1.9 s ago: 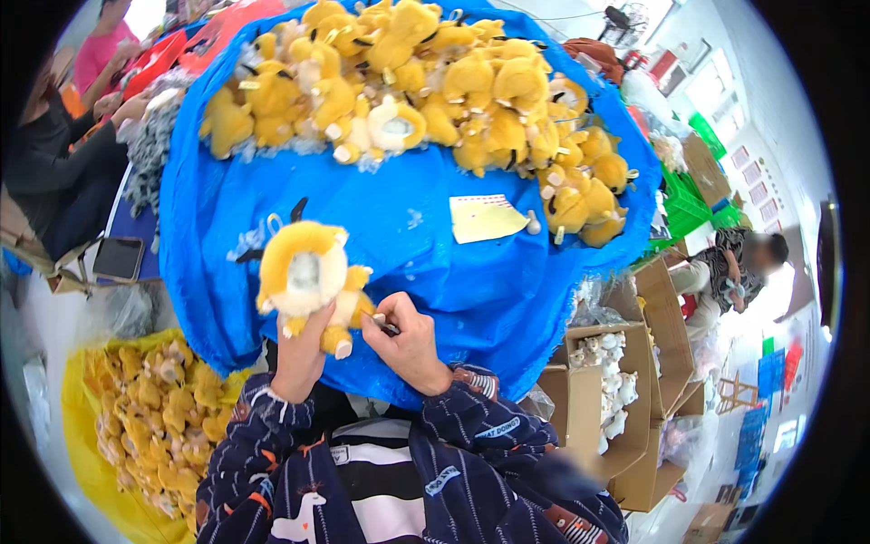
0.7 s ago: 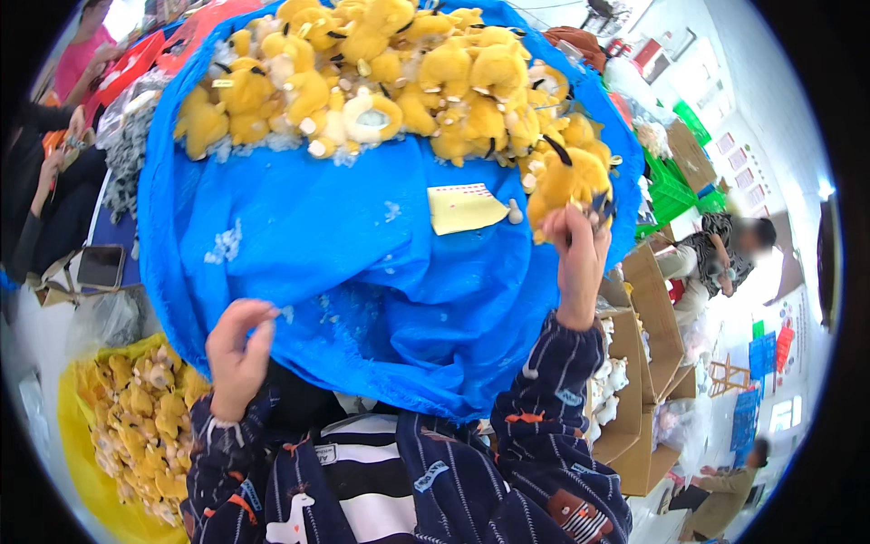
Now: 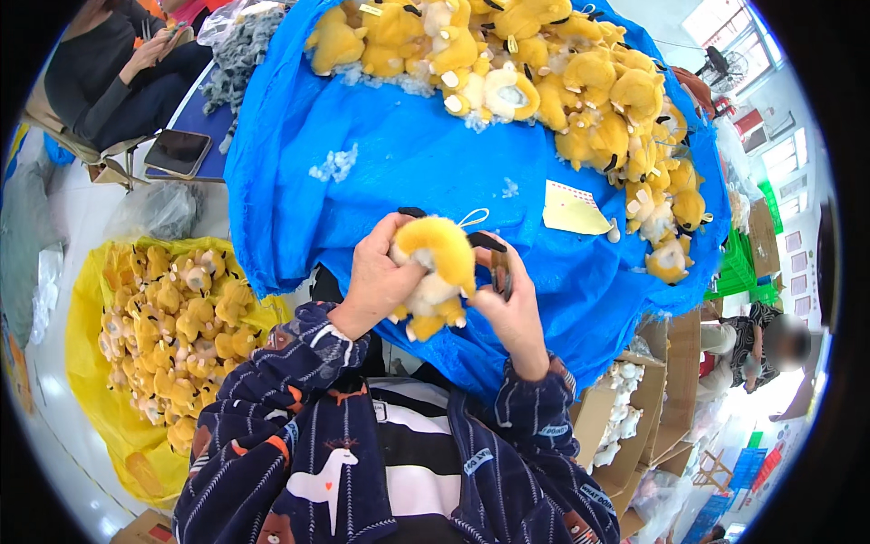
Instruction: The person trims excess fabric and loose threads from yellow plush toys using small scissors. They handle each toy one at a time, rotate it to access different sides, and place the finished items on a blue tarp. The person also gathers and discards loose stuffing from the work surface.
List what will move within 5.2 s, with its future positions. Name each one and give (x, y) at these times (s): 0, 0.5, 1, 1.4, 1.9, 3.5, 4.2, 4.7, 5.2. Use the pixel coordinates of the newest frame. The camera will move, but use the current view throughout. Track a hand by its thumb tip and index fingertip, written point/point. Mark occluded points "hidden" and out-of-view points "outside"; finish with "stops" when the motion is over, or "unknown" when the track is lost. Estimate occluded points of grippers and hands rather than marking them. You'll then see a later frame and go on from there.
small thread scissors: (500, 273) (466, 296) (506, 263) (441, 306) (506, 289) (449, 321) (485, 296) (505, 280) (503, 262)
yellow plush toy: (434, 272) (424, 282) (438, 266) (442, 278) (423, 239) (401, 212) (400, 220) (385, 200) (406, 207)
left hand: (431, 258)/(425, 230) (428, 258)/(421, 235) (436, 298)/(438, 245) (432, 309)/(436, 251) (429, 262)/(430, 225) (406, 224)/(406, 200) (420, 243)/(415, 213) (401, 214)/(404, 192) (419, 224)/(423, 200)
right hand: (466, 282)/(480, 238) (437, 294)/(448, 260) (465, 265)/(480, 239) (422, 315)/(440, 291) (470, 276)/(479, 253) (438, 301)/(445, 283) (454, 282)/(461, 261) (463, 277)/(470, 251) (468, 267)/(461, 263)

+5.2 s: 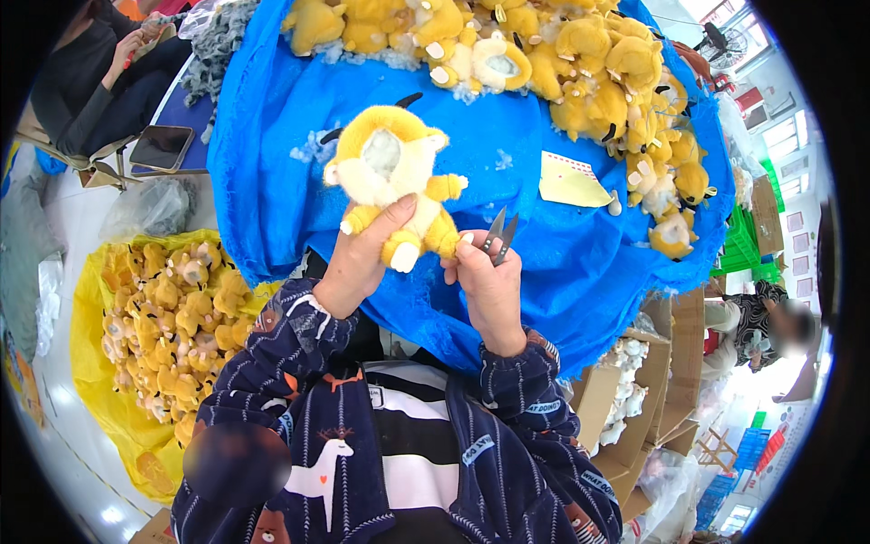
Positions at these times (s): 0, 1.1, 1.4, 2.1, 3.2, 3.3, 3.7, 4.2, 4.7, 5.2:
small thread scissors: (499, 238) (488, 288) (480, 292) (472, 267) (480, 276) (468, 290) (453, 318) (482, 299) (496, 251) (492, 247)
yellow plush toy: (394, 184) (379, 182) (377, 176) (379, 183) (388, 206) (381, 195) (387, 192) (384, 204) (402, 195) (396, 193)
left hand: (407, 201)/(412, 176) (393, 207)/(391, 177) (388, 192)/(388, 168) (403, 207)/(386, 172) (411, 239)/(398, 197) (403, 225)/(387, 185) (400, 215)/(397, 180) (408, 242)/(394, 198) (402, 210)/(417, 193) (408, 216)/(407, 185)
right hand: (461, 245)/(454, 240) (441, 270)/(456, 252) (440, 280)/(448, 253) (434, 259)/(429, 262) (439, 266)/(455, 248) (438, 275)/(456, 246) (443, 282)/(451, 255) (446, 283)/(461, 258) (462, 264)/(449, 271) (450, 252)/(444, 265)

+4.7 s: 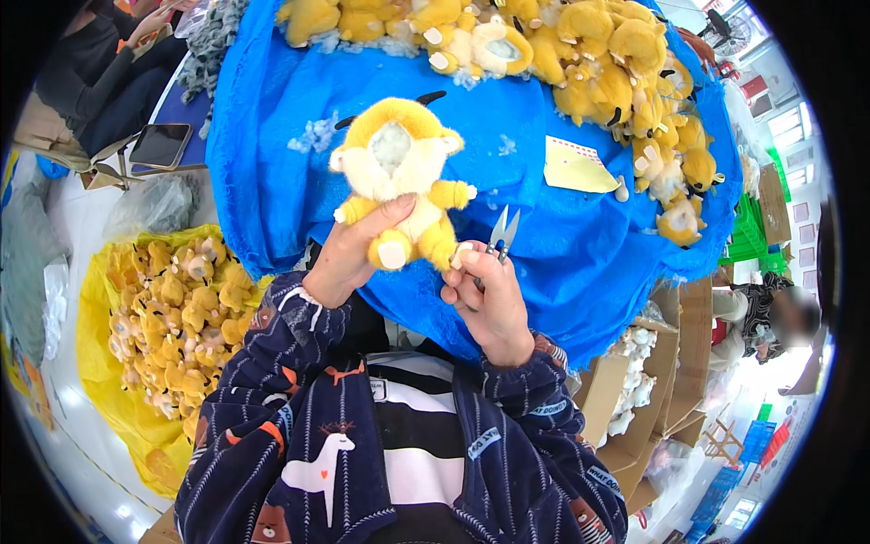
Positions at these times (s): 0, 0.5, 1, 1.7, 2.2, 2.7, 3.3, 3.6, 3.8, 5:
small thread scissors: (500, 238) (496, 235) (455, 268) (460, 283) (475, 257) (482, 233) (440, 248) (524, 119) (509, 63) (485, 270)
yellow plush toy: (402, 182) (396, 181) (409, 193) (379, 180) (418, 194) (413, 202) (387, 238) (70, 298) hidden hidden
yellow plush toy: (481, 46) (481, 46) (481, 46) (481, 46) (481, 46) (481, 46) (481, 46) (481, 46) (487, 46) (443, 263)
left hand: (402, 198)/(418, 180) (408, 204)/(407, 172) (407, 219)/(414, 187) (372, 203)/(392, 181) (416, 217)/(417, 182) (411, 225)/(403, 188) (389, 254)/(380, 209) (83, 346)/(74, 263) (89, 326)/(84, 267) (440, 265)/(434, 238)
right hand: (465, 252)/(453, 259) (453, 240)/(447, 253) (416, 282)/(407, 263) (412, 299)/(434, 231) (443, 260)/(449, 242) (446, 243)/(439, 239) (419, 242)/(429, 191) (505, 107)/(502, 106) (494, 70)/(502, 58) (449, 266)/(473, 218)

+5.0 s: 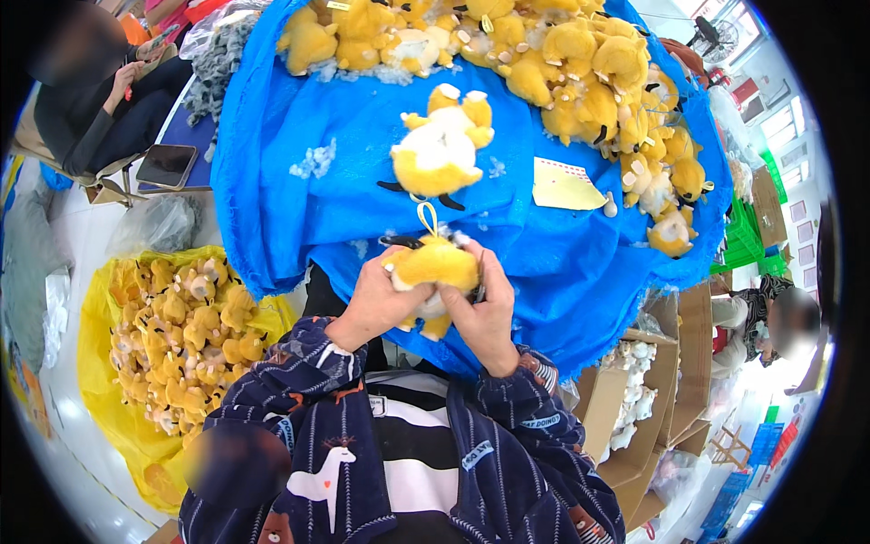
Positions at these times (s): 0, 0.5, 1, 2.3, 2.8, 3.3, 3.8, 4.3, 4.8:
small thread scissors: (476, 288) (533, 239) (464, 293) (490, 281) (477, 301) (482, 300) (495, 279) (464, 288) (443, 310)
yellow plush toy: (435, 282) (423, 285) (419, 279) (432, 243) (440, 223) (445, 223) (438, 223) (408, 225) (405, 231)
clump of white stuffing: hidden (480, 248) hidden (450, 147) stops
left hand: (433, 285)/(428, 259) (423, 277)/(424, 252) (423, 277)/(424, 238) (431, 268)/(441, 244) (421, 241)/(433, 240) (431, 247)/(441, 230) (419, 252)/(416, 225) (383, 266)/(376, 238) (379, 236)/(395, 227)
right hand: (442, 285)/(463, 238) (494, 235)/(490, 234) (437, 293)/(452, 264) (469, 269)/(471, 255) (447, 294)/(459, 265) (449, 294)/(461, 271) (461, 270)/(461, 259) (445, 274)/(449, 258) (424, 295)/(420, 286)

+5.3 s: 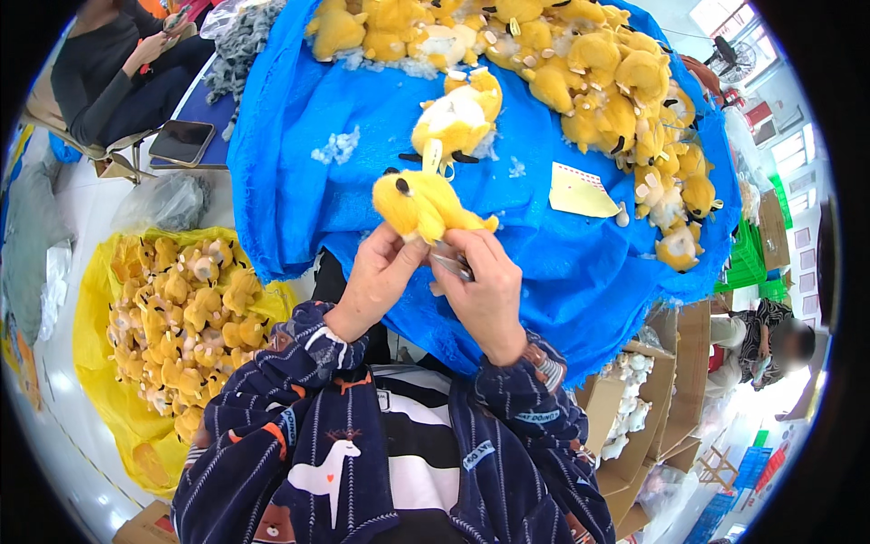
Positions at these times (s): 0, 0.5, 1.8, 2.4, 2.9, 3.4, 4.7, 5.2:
small thread scissors: (454, 265) (484, 273) (483, 269) (474, 251) (485, 177) (491, 227) (523, 238) (455, 289)
yellow plush toy: (430, 209) (407, 229) (409, 261) (321, 216) hidden hidden hidden hidden
yellow plush toy: (458, 116) (458, 116) (458, 116) (458, 116) (447, 128) (439, 223) (445, 271) (446, 260)
left hand: (416, 233)/(426, 212) (394, 220)/(406, 201) (355, 227)/(401, 212) (319, 244)/(319, 201) (219, 260)/(241, 213) (434, 219)/(440, 182) (437, 291)/(445, 243) (442, 290)/(440, 234)
right hand: (433, 264)/(448, 237) (452, 277)/(451, 259) (450, 284)/(449, 247) (443, 240)/(451, 215) (452, 177)/(457, 174) (471, 235)/(484, 202) (506, 222)/(488, 223) (425, 295)/(440, 266)

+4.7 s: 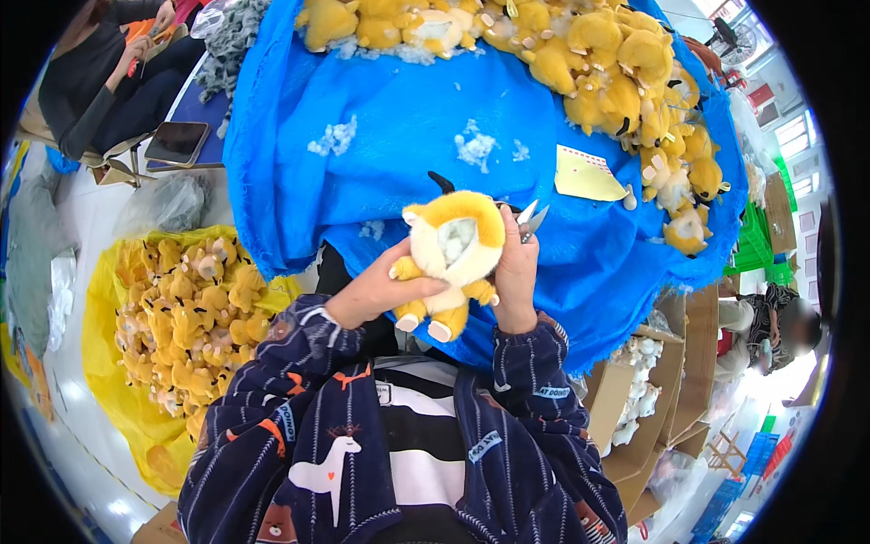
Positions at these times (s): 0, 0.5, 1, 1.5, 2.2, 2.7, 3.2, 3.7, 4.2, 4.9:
small thread scissors: (527, 223) (460, 278) (456, 275) (450, 264) (467, 271) (514, 245) (492, 256) (474, 279) (489, 279) (470, 155)
yellow plush toy: (449, 261) (450, 250) (434, 238) (444, 252) (410, 202) (427, 219) (405, 204) (420, 212) (417, 247) hidden
left hand: (441, 281)/(448, 231) (447, 279)/(442, 222) (435, 265)/(426, 214) (445, 272)/(438, 214) (416, 219)/(404, 186) (430, 236)/(429, 203) (409, 222)/(416, 198) (389, 222)/(389, 189) (367, 220)/(401, 199) (300, 191)/(288, 149)
right hand: (509, 208)/(492, 209) (430, 286)/(444, 255) (431, 280)/(453, 238) (426, 288)/(425, 248) (442, 264)/(461, 259) (485, 238)/(480, 234) (488, 239)/(459, 254) (450, 264)/(490, 222) (443, 286)/(459, 234) (464, 157)/(476, 139)

